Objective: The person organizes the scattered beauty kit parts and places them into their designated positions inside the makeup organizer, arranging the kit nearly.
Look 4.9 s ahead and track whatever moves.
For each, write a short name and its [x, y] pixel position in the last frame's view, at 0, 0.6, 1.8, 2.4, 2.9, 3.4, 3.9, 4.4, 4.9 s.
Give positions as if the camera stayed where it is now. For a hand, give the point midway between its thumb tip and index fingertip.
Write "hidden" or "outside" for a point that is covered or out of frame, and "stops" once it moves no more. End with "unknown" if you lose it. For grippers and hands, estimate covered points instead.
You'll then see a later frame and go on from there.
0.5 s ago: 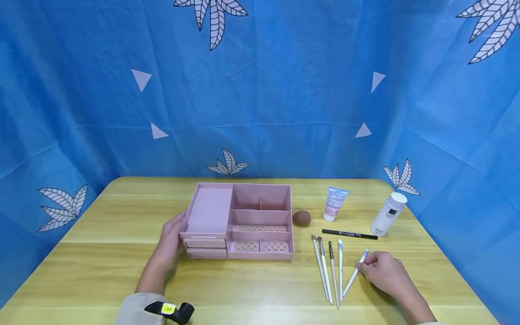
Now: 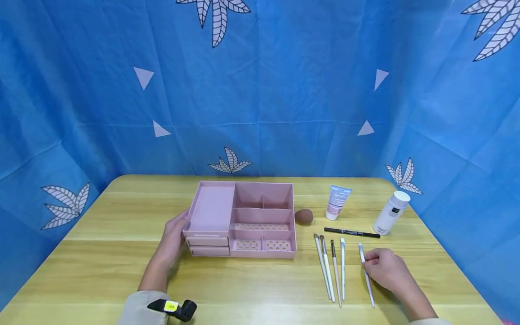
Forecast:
slim white makeup brush: [366, 275] [367, 274] [351, 263] [300, 239] [261, 218] [230, 203] [210, 202] [201, 204] [198, 206]
right hand: [364, 261] [365, 260] [347, 246] [299, 225] [261, 205] [233, 190] [214, 191] [205, 196] [204, 201]

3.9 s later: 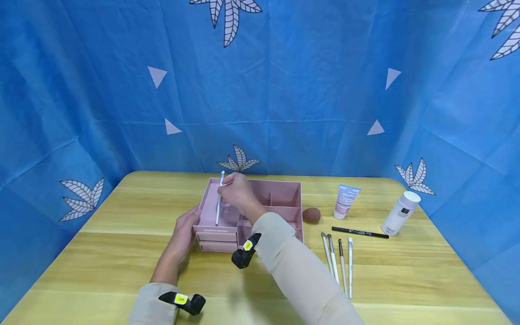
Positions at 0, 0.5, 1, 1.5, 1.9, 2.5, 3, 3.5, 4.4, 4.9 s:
slim white makeup brush: [219, 199] [211, 201] [207, 202] stops
right hand: [224, 188] [215, 193] [214, 198] [213, 199] [218, 195] [236, 193] [267, 200] [297, 210] [337, 228] [352, 240]

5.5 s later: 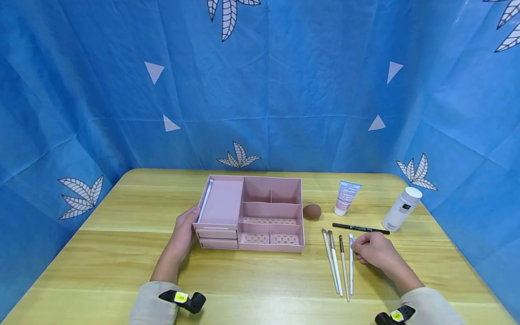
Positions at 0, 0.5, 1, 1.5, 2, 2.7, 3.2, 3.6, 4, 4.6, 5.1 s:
white makeup brush with wide white tip: [351, 265] [354, 267] [353, 268] [353, 268] [356, 268] [344, 255] [323, 239] [299, 226] [278, 214] [242, 196] [219, 193]
right hand: [354, 246] [353, 248] [354, 249] [353, 249] [354, 247] [342, 233] [321, 216] [298, 206] [278, 197] [245, 180] [224, 177]

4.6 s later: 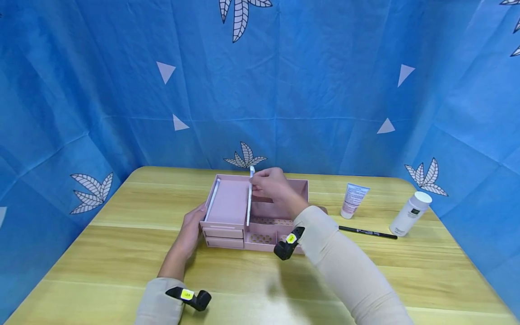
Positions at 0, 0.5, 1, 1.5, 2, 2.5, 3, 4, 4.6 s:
white makeup brush with wide white tip: [249, 196] [226, 193] [217, 195] [215, 197] stops
right hand: [252, 180] [231, 177] [222, 179] [223, 183] [224, 186] [222, 189] [221, 191] [248, 188] [286, 206]

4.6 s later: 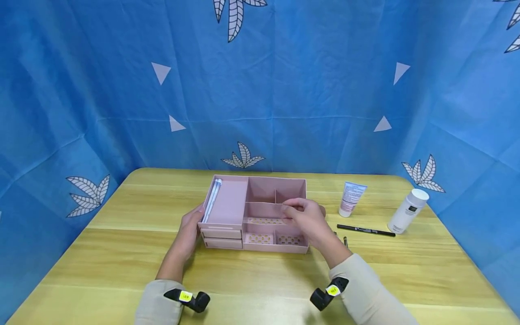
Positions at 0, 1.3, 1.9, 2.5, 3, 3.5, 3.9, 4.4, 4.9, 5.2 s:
pale pink makeup brush with dark tip: [345, 241] [345, 241] [355, 267] [356, 269] [359, 271] [360, 269] [356, 265] [355, 258] [336, 249] [322, 241]
right hand: [284, 206] [347, 239] [349, 247] [348, 248] [350, 250] [350, 247] [348, 243] [346, 233] [330, 220] [318, 212]

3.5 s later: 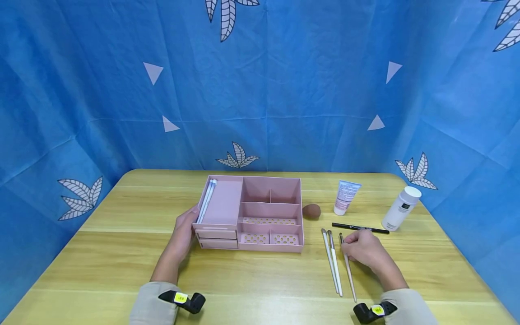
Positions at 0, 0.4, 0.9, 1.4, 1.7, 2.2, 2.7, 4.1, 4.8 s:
pale pink makeup brush with dark tip: [349, 268] [345, 264] [343, 257] [324, 249] [309, 241] [283, 230] [263, 219] [219, 193] [213, 194]
right hand: [345, 245] [342, 241] [340, 232] [324, 219] [312, 211] [289, 203] [271, 194] [230, 173] [223, 175]

